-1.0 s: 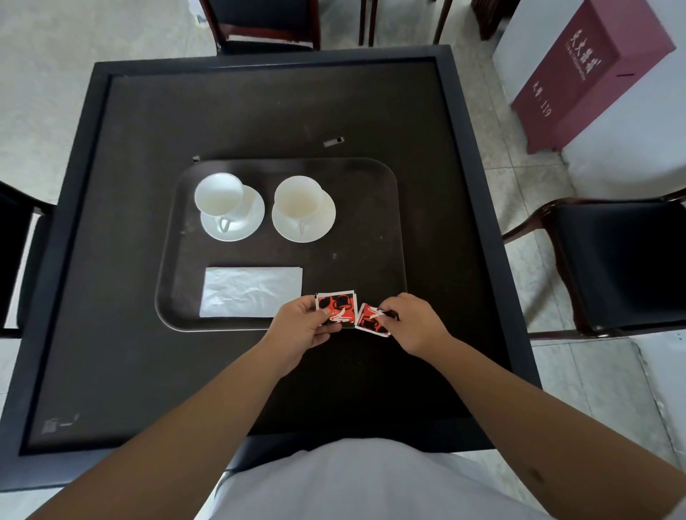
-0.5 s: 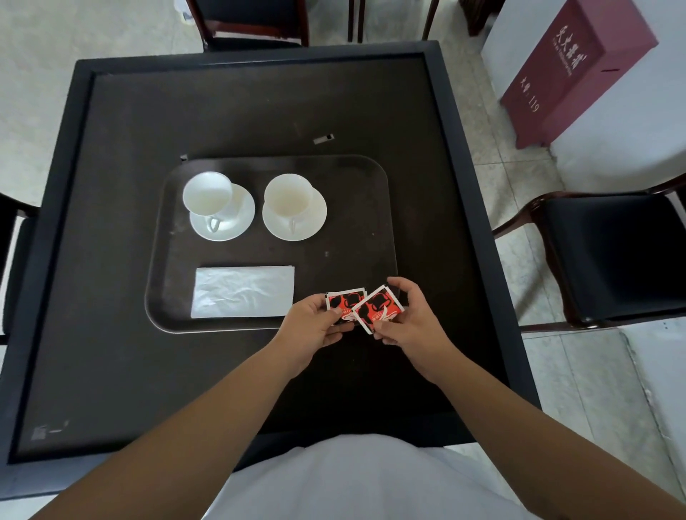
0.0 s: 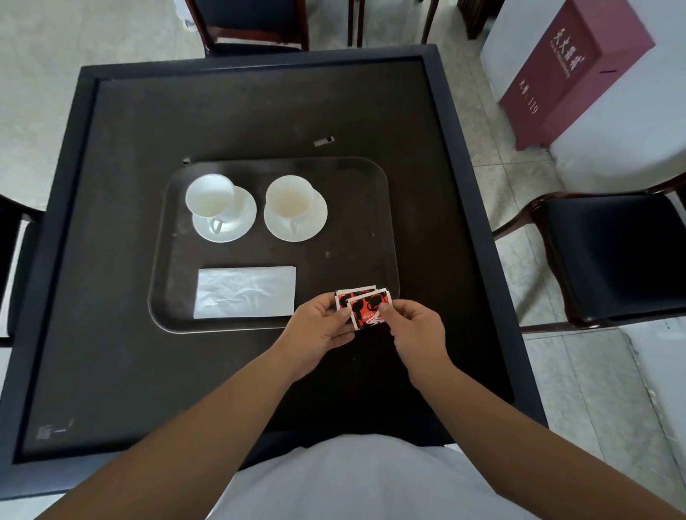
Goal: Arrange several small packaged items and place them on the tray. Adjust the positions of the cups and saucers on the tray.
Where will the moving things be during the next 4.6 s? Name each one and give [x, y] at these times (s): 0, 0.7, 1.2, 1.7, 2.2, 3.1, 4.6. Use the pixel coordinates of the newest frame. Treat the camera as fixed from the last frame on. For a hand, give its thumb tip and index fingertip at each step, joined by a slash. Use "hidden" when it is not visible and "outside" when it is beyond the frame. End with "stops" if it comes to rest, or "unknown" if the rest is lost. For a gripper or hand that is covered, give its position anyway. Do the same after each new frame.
red and black packets: [364, 307] [364, 313] [355, 308] [351, 306] [350, 298] [351, 299] [355, 302]
left hand: [348, 308]/[354, 297] [342, 306]/[360, 304] [339, 304]/[354, 301] [335, 301]/[337, 295] [332, 294]/[332, 275] [337, 309]/[343, 284] [283, 227]/[263, 197]
right hand: [380, 304]/[377, 305] [374, 307]/[374, 304] [366, 305]/[364, 300] [362, 306]/[361, 294] [361, 291]/[361, 274] [354, 309]/[354, 276] [302, 231]/[306, 187]

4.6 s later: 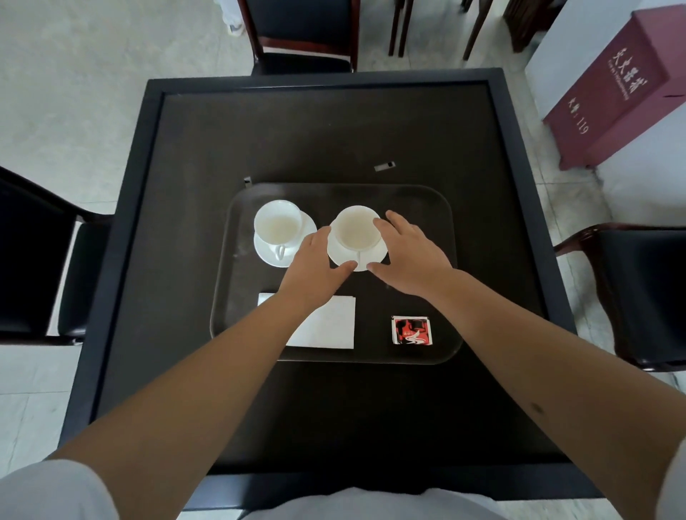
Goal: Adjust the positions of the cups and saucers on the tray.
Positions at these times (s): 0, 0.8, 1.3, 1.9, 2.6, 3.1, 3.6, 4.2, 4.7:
left hand: [353, 261]/[333, 228] [336, 221]/[337, 216] [327, 201]/[322, 196] [333, 228]/[332, 227] [340, 231]/[339, 222] [284, 229]/[281, 216] [261, 231]/[256, 226] [243, 223]/[235, 231] [250, 223]/[257, 223]
right hand: [369, 264]/[376, 220] [378, 234]/[376, 208] [372, 218]/[378, 209] [372, 236]/[376, 225] [382, 234]/[381, 232] [361, 212]/[376, 191] [298, 215]/[300, 204] [284, 211]/[291, 187] [303, 234]/[305, 226]

